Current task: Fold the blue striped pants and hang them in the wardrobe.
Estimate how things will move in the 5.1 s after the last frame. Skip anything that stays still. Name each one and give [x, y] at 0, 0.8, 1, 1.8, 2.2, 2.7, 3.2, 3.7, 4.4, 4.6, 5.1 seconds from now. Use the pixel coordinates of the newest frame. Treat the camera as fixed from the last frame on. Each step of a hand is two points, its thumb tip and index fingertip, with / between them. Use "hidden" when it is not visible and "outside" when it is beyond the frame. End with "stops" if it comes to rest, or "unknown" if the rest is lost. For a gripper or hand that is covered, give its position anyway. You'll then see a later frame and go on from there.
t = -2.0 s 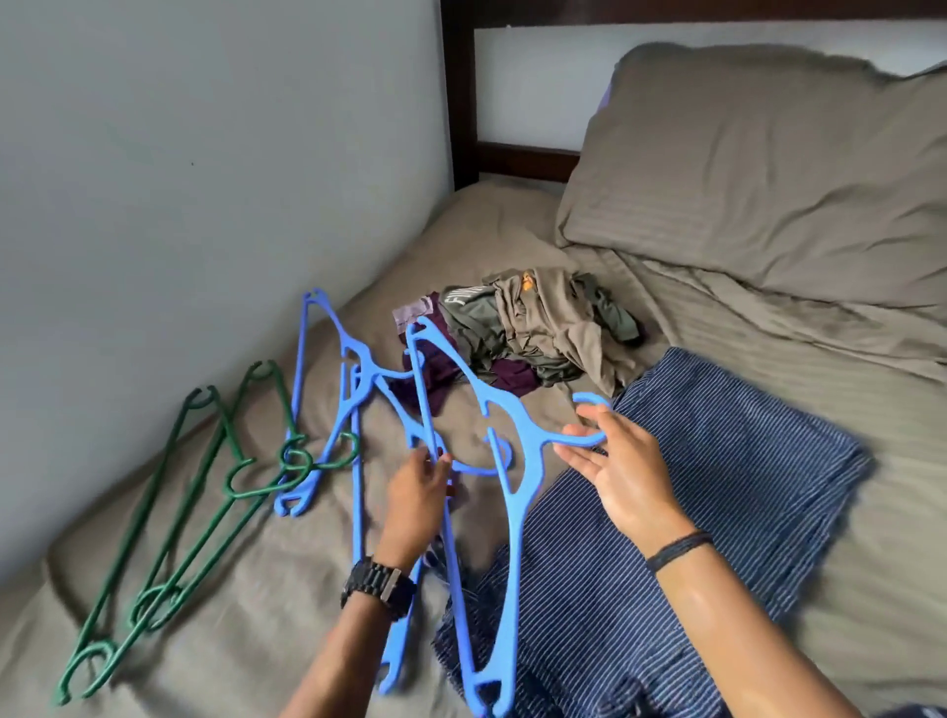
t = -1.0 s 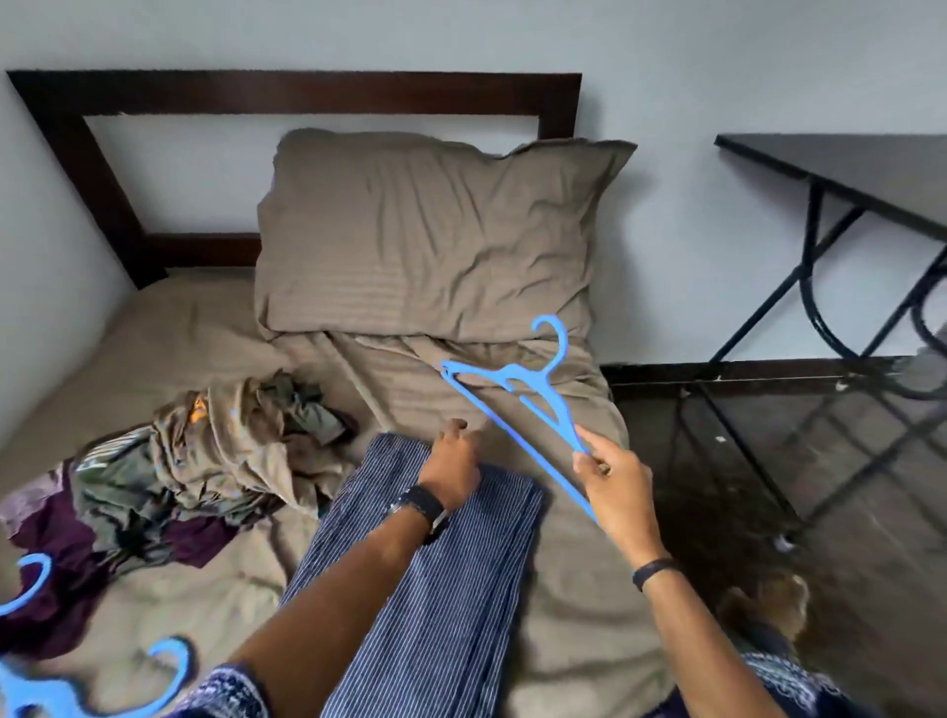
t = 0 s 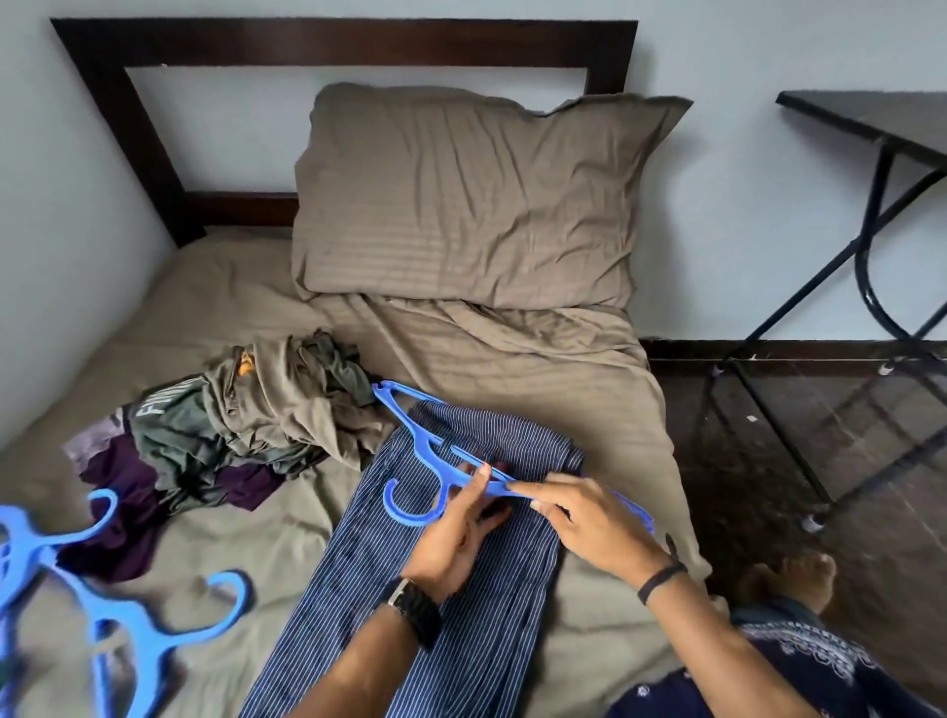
blue plastic hanger: [459, 477] [455, 516] [441, 568] [384, 657] [362, 672] [364, 653] [428, 509] [427, 517] [428, 516] [438, 516] [449, 450]
blue striped pants: [436, 577] [416, 592] [405, 619] [410, 593] [433, 571] [398, 629] [396, 644] [409, 671] [415, 675] [424, 677] [403, 688]
left hand: [498, 469]/[504, 474] [471, 502]/[492, 497] [461, 554]/[486, 543] [404, 634]/[439, 637] [385, 653]/[417, 657] [413, 642]/[418, 652] [464, 617]/[494, 599] [526, 606]/[507, 603] [560, 556]/[542, 556] [574, 591]/[535, 593] [525, 610]/[492, 568]
right hand: [536, 499]/[502, 477] [481, 444]/[492, 422] [489, 446]/[475, 426] [436, 466]/[427, 428] [500, 396]/[499, 376] [496, 527]/[495, 520] [550, 669]/[523, 659] [543, 682]/[529, 682] [558, 680]/[547, 686] [559, 685]/[550, 677] [608, 633]/[598, 642]

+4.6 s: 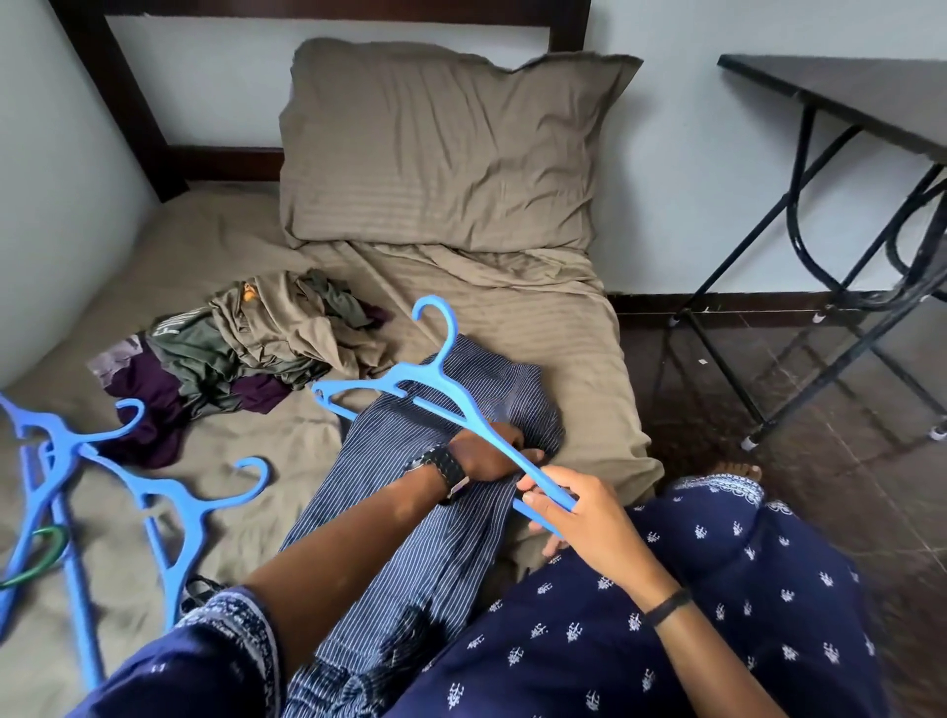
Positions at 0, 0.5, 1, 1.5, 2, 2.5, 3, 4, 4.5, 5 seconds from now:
blue plastic hanger: [431, 380] [441, 307] [526, 109] [807, 29] outside hidden hidden hidden hidden hidden
blue striped pants: [422, 526] [398, 523] [489, 419] [724, 293] outside hidden hidden hidden hidden hidden
left hand: [540, 450]/[510, 458] [500, 427]/[475, 416] [603, 271]/[568, 294] [775, 186]/[722, 208] outside unknown
right hand: [527, 496]/[520, 488] [560, 434]/[553, 439] [638, 302]/[626, 308] [903, 234]/[879, 248] outside unknown

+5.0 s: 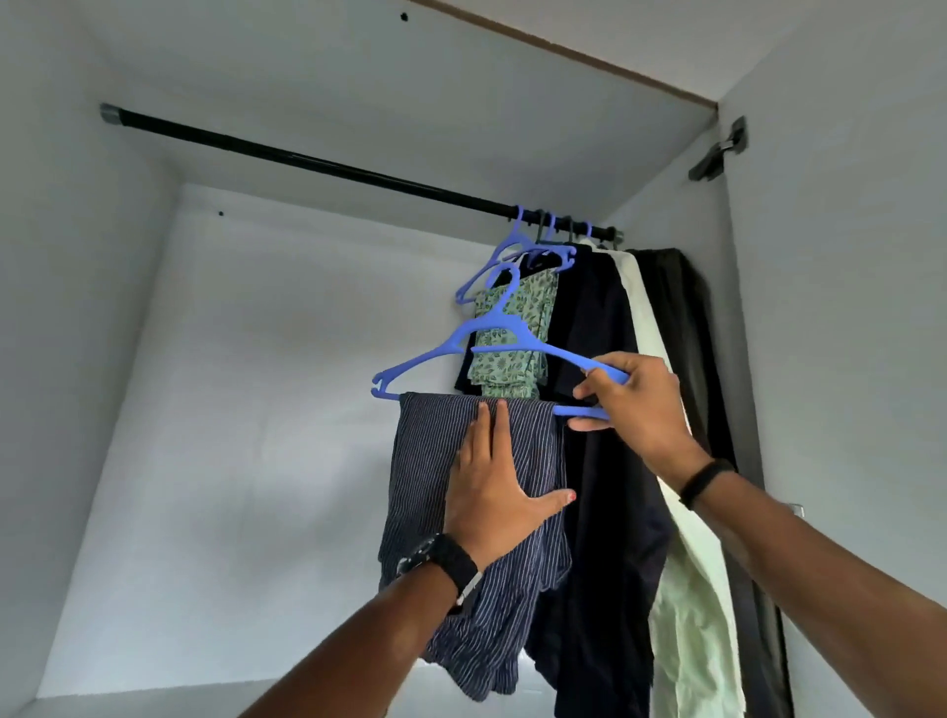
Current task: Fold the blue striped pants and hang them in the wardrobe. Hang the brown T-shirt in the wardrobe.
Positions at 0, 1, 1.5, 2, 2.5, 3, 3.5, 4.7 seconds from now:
blue plastic hanger: [496, 324] [479, 268] [482, 266] [498, 261] hidden hidden hidden hidden
blue striped pants: [473, 533] [470, 334] [468, 343] [492, 347] [560, 408] hidden hidden hidden
left hand: [572, 486]/[498, 393] [461, 344]/[472, 304] [468, 355]/[479, 315] [477, 384]/[478, 358] outside/[353, 673] unknown
right hand: [592, 375]/[577, 375] [515, 255]/[513, 262] [510, 273]/[517, 254] [504, 372]/[497, 368] outside unknown

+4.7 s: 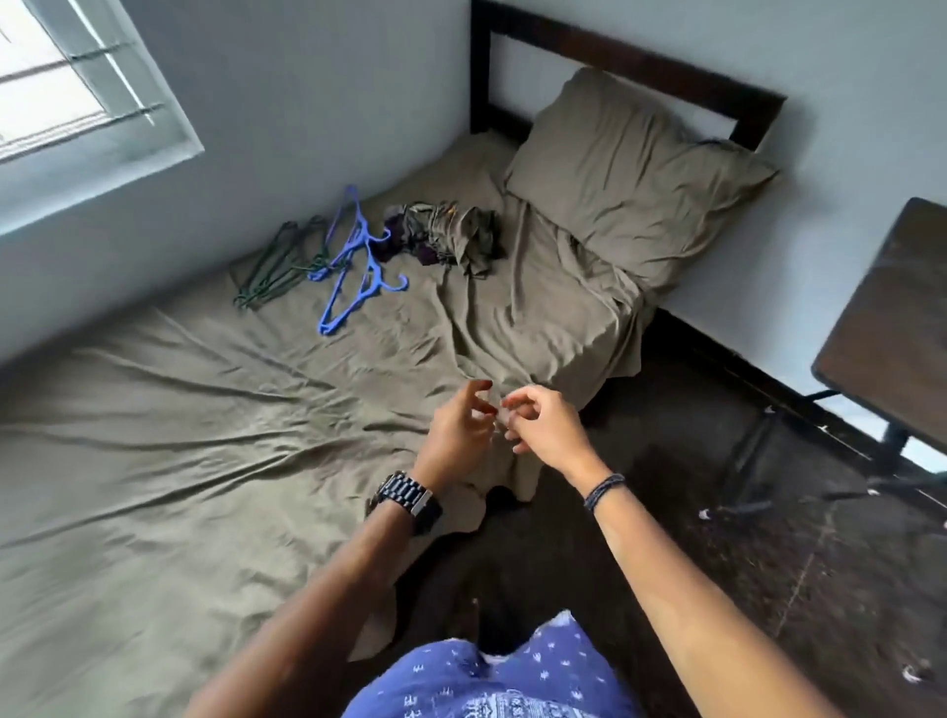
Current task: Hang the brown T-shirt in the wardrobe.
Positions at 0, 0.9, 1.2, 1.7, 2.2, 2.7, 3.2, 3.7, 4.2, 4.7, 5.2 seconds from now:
brown T-shirt with orange print: [451, 232] [451, 232] [451, 232] [455, 228] [458, 238] [479, 272] [491, 283] [488, 294] stops
left hand: [483, 426]/[487, 388] [515, 227]/[514, 209] [499, 222]/[498, 207] [465, 247]/[468, 248] [461, 263]/[468, 250] [458, 271]/[455, 270] [454, 280]/[446, 276] [455, 273]/[450, 269] [446, 266]/[442, 271] [458, 287]/[457, 286] [464, 259]/[465, 262]
right hand: [511, 417]/[504, 407] [536, 224]/[528, 211] [521, 228]/[514, 217] [474, 261]/[466, 248] [459, 240]/[468, 244] [490, 284]/[491, 285] [493, 291]/[496, 280] [506, 305]/[511, 308] [441, 286]/[448, 276] [485, 273]/[486, 262] [472, 276]/[465, 269]

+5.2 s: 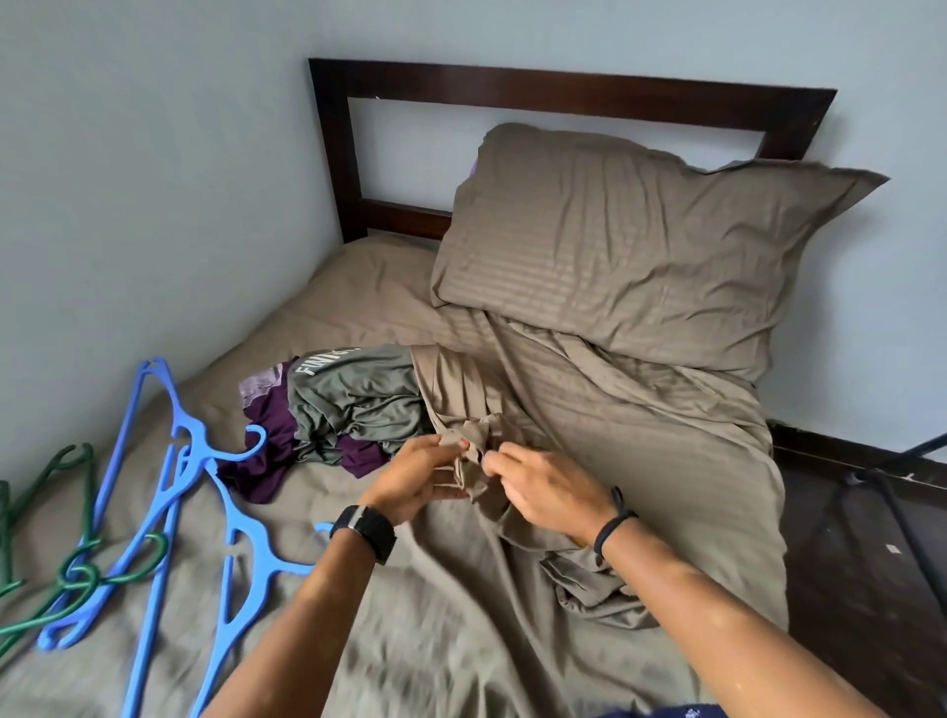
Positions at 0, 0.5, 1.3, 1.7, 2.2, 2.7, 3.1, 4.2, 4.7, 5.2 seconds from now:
brown T-shirt with orange print: [503, 481] [553, 494] [522, 352] [556, 118] outside hidden hidden [508, 522] [495, 543] [495, 543]
left hand: [469, 447]/[476, 453] [509, 413]/[496, 421] [437, 206]/[441, 206] outside unknown
right hand: [508, 481]/[486, 472] [529, 385]/[539, 392] [637, 234]/[604, 222] [685, 31]/[691, 26] unknown

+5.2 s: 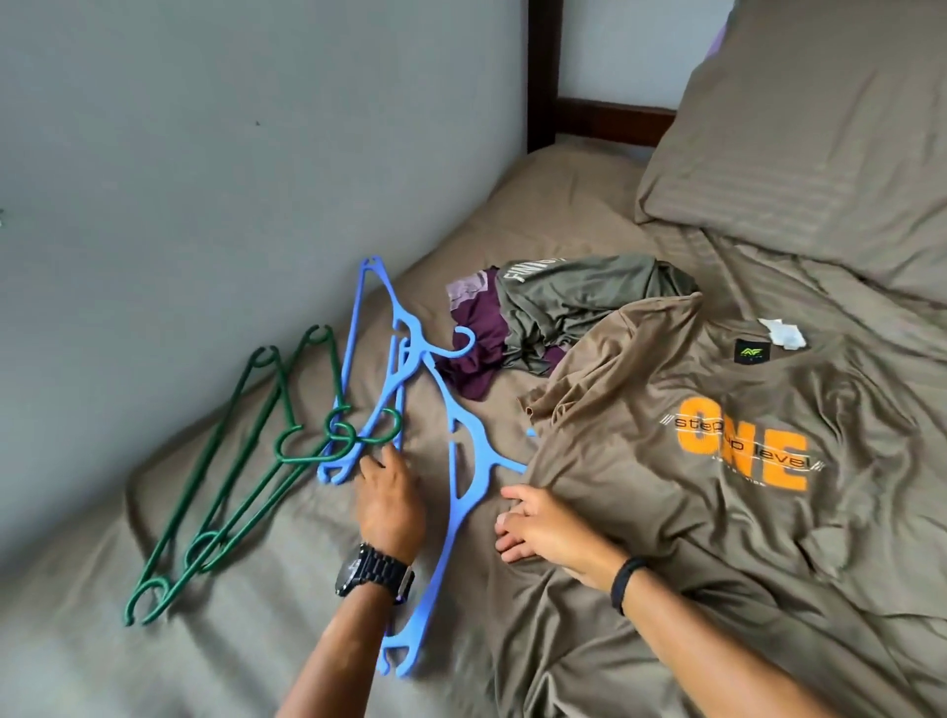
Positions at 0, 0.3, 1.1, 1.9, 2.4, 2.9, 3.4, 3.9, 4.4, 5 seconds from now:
brown T-shirt with orange print: [725, 481] [725, 481] [725, 481] [714, 468] [718, 465] [742, 452] [745, 441] [727, 444] [751, 436] [760, 418]
blue plastic hanger: [476, 456] [445, 443] [642, 349] [938, 331] [934, 328] [858, 296] [795, 248] [778, 246] [783, 221] [810, 210]
left hand: [407, 490]/[393, 474] [357, 479]/[369, 479] [594, 444]/[581, 432] [714, 317]/[691, 292] [674, 292]/[675, 291] [744, 275]/[742, 274] [724, 265]/[726, 268] [722, 267]/[713, 261] [738, 240]/[721, 234] [744, 228]/[766, 210]
right hand: [499, 519]/[502, 491] [452, 504]/[460, 484] [660, 412]/[652, 399] outside outside [876, 287]/[918, 335] [849, 251]/[842, 241] [771, 365]/[772, 387] [889, 358]/[869, 360] [927, 351]/[929, 334]

